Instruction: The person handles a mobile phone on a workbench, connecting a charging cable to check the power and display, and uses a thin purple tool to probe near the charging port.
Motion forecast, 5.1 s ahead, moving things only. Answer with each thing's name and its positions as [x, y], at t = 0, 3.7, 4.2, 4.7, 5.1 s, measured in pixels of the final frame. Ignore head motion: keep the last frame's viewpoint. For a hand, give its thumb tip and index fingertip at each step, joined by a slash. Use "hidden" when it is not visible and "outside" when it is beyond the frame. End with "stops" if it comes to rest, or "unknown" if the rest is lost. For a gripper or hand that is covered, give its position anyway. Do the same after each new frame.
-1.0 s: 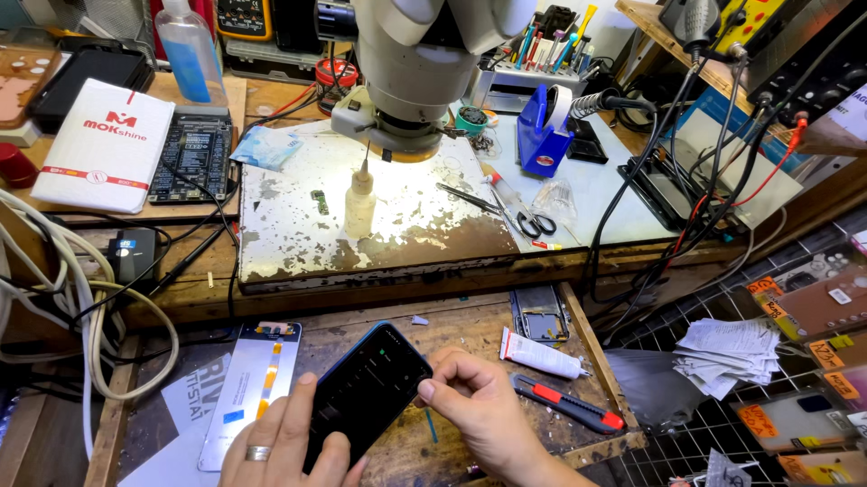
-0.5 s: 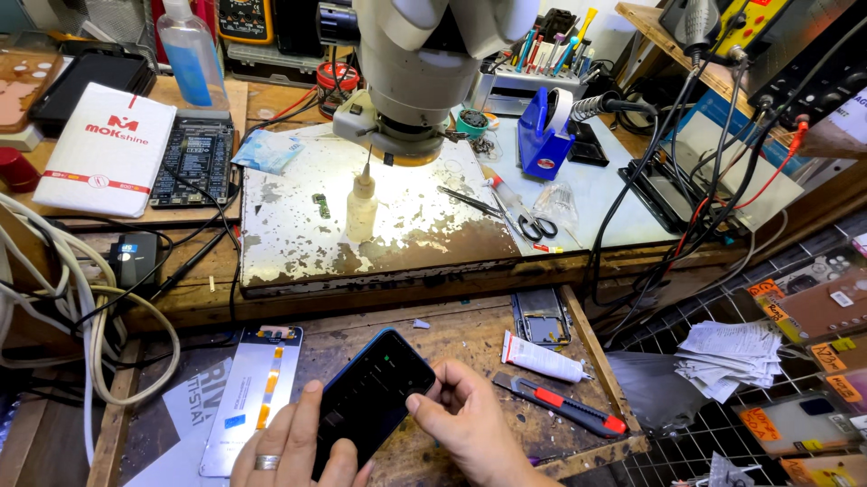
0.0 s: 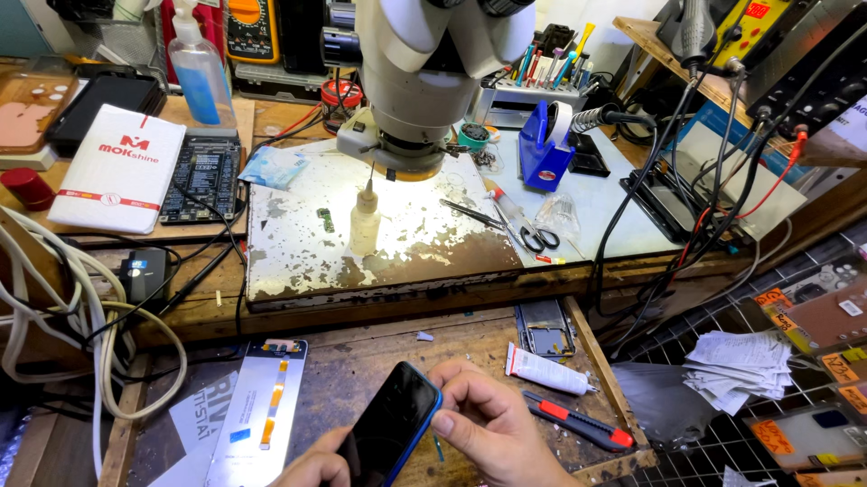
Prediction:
blue smartphone: [390, 427] hidden hidden hidden [380, 385]
right hand: [438, 421]/[443, 423] [586, 154]/[587, 154] [587, 155]/[589, 157] [599, 145]/[595, 149] [505, 314]/[494, 307]

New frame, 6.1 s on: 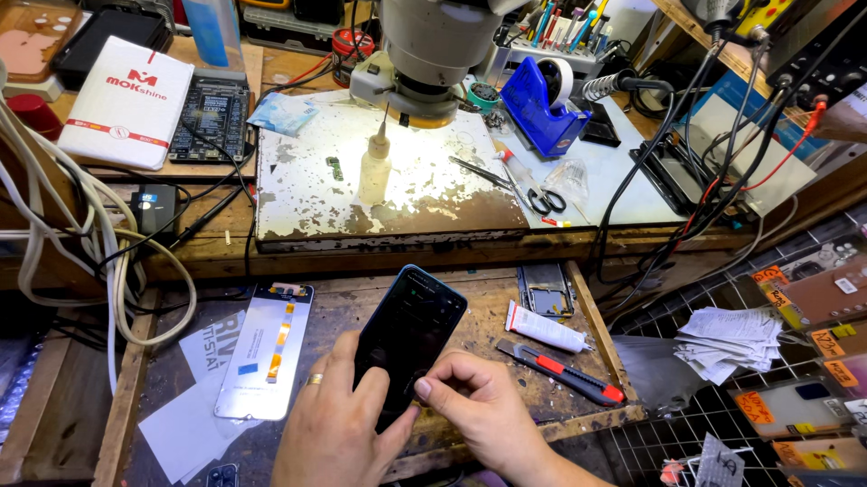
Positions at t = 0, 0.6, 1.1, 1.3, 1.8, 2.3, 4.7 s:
blue smartphone: [405, 345] [401, 349] [395, 359] [391, 371] [396, 382] [394, 384] [330, 307]
blue tape dispenser: [545, 107] [545, 107] [545, 107] [545, 107] [545, 107] [545, 107] [566, 88]
left hand: [411, 414]/[384, 380] [412, 417]/[381, 385] [411, 432]/[366, 407] [411, 440]/[361, 424] [397, 448]/[365, 430] [407, 448]/[371, 421] [368, 366]/[323, 312]
right hand: [421, 386]/[423, 394] [417, 381]/[413, 370] [415, 399]/[407, 367] [420, 404]/[405, 378] [419, 407]/[407, 389] [410, 401]/[406, 379] [560, 107]/[603, 96]

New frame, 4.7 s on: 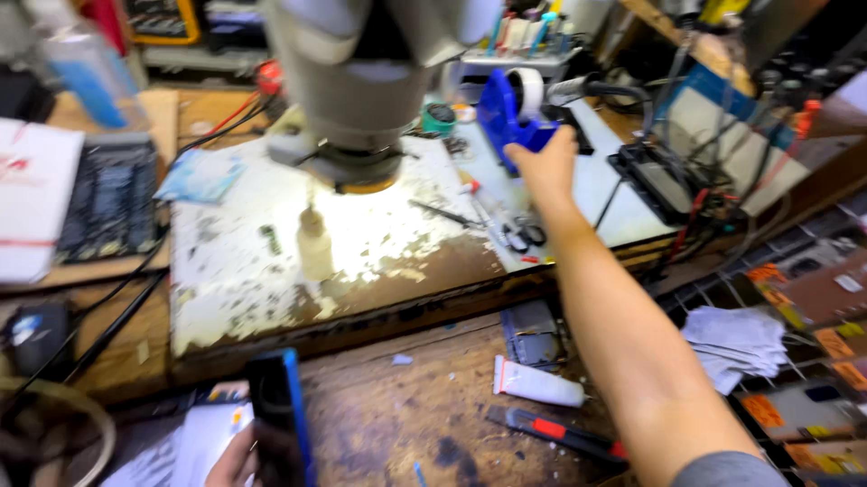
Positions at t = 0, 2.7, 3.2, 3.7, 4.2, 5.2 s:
blue smartphone: [278, 422] hidden hidden [272, 484] outside outside
blue tape dispenser: [515, 119] [498, 119] [491, 131] stops
right hand: [511, 143]/[555, 125] [538, 127]/[540, 129] [552, 142]/[553, 149] outside outside outside

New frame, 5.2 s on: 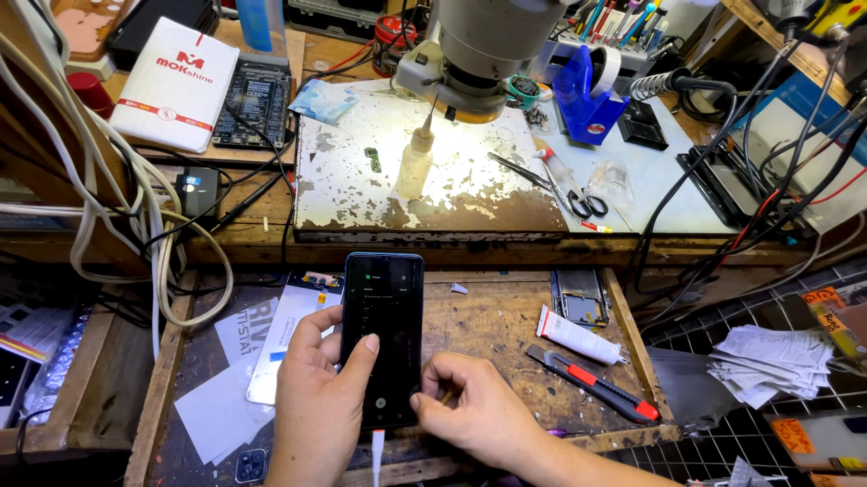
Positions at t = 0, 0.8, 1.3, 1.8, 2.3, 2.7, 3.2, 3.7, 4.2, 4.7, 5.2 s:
blue smartphone: [382, 341] [381, 355] [386, 358] [381, 347] [356, 326] [355, 334] [349, 334] [338, 403] [385, 438] [377, 452] [383, 460]
white charging cable: [377, 459] [366, 467] [368, 464] [369, 456] [381, 441] [393, 443] [396, 440] [452, 456] [459, 448] [466, 439] [449, 466]
left hand: [371, 338]/[356, 311] [361, 343]/[368, 323] [368, 344]/[382, 330] [365, 335]/[377, 321] [339, 328]/[334, 304] [347, 340]/[322, 312] [338, 344]/[314, 320] [360, 431]/[369, 411] [366, 448]/[374, 422] [334, 452]/[365, 409] [355, 464]/[370, 428]
right hand: [413, 406]/[434, 403] [408, 418]/[411, 424] [399, 420]/[401, 425] [396, 406]/[409, 410] [394, 437]/[402, 378] [403, 391]/[411, 347] [405, 402]/[402, 350] [425, 413]/[396, 399] [438, 456]/[398, 417] [477, 463]/[444, 427] [472, 464]/[452, 447]

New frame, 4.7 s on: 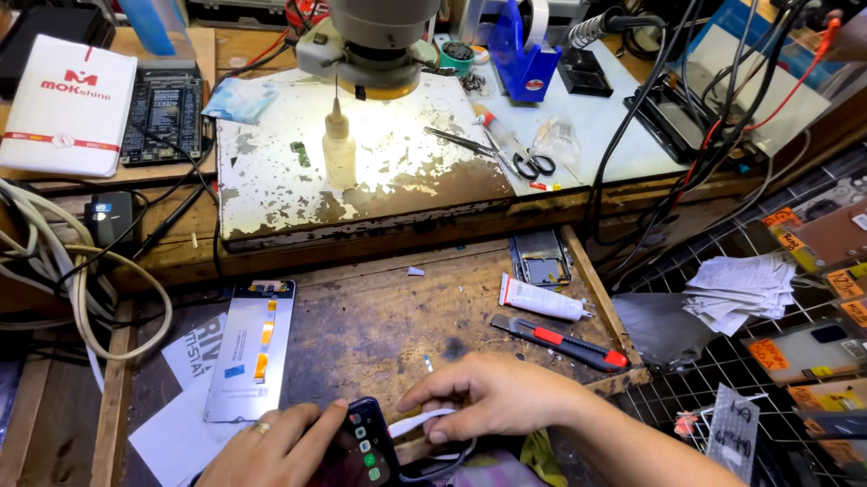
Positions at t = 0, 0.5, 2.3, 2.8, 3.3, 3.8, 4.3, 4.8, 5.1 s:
blue smartphone: [349, 449] [359, 454] hidden [389, 315] [368, 282] [371, 306] [375, 313] [370, 314] [369, 338]
blue tape dispenser: [522, 53] [522, 53] [524, 32] [513, 42] stops
white charging cable: [423, 422] [408, 452] hidden hidden hidden hidden hidden hidden hidden
left hand: [306, 458]/[330, 409] [332, 464]/[341, 426] unknown
right hand: [435, 443]/[401, 415] [430, 446]/[409, 433] [566, 45]/[559, 46] [549, 65]/[552, 71] [453, 275]/[455, 282] [414, 317]/[419, 321] [414, 316]/[415, 323] [403, 331]/[419, 327] [415, 340]/[422, 335]

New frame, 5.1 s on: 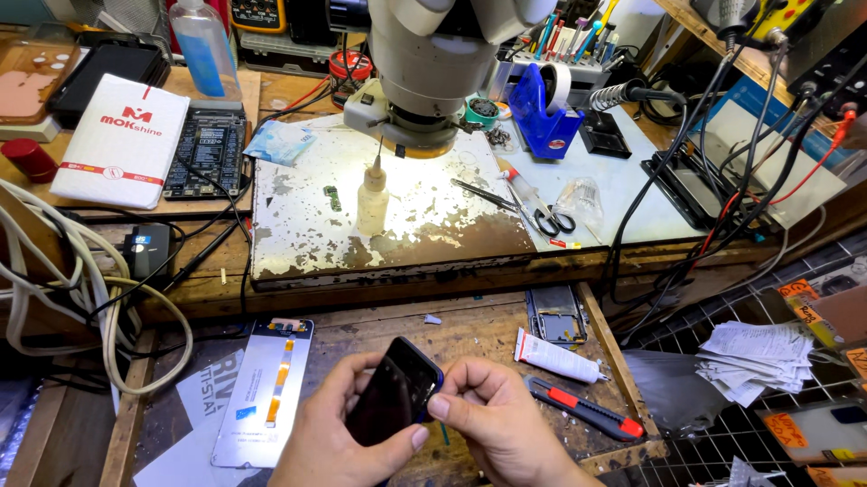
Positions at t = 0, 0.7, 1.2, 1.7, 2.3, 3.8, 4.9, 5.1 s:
blue smartphone: [394, 395] [403, 416] [413, 418] [417, 429] [421, 434] [375, 366] [369, 345] [371, 332]
left hand: [420, 433]/[393, 357] [413, 460]/[406, 392] [413, 455]/[421, 407] [382, 441]/[439, 424] [384, 439]/[442, 424] [360, 375]/[344, 350] [391, 393]/[322, 324] [394, 385]/[326, 313]
right hand: [441, 403]/[447, 397] [430, 415]/[432, 412] [426, 409]/[433, 400] [425, 390]/[418, 368] [436, 410]/[428, 388] [578, 97]/[575, 105] [572, 139]/[568, 145] [496, 279]/[492, 284]

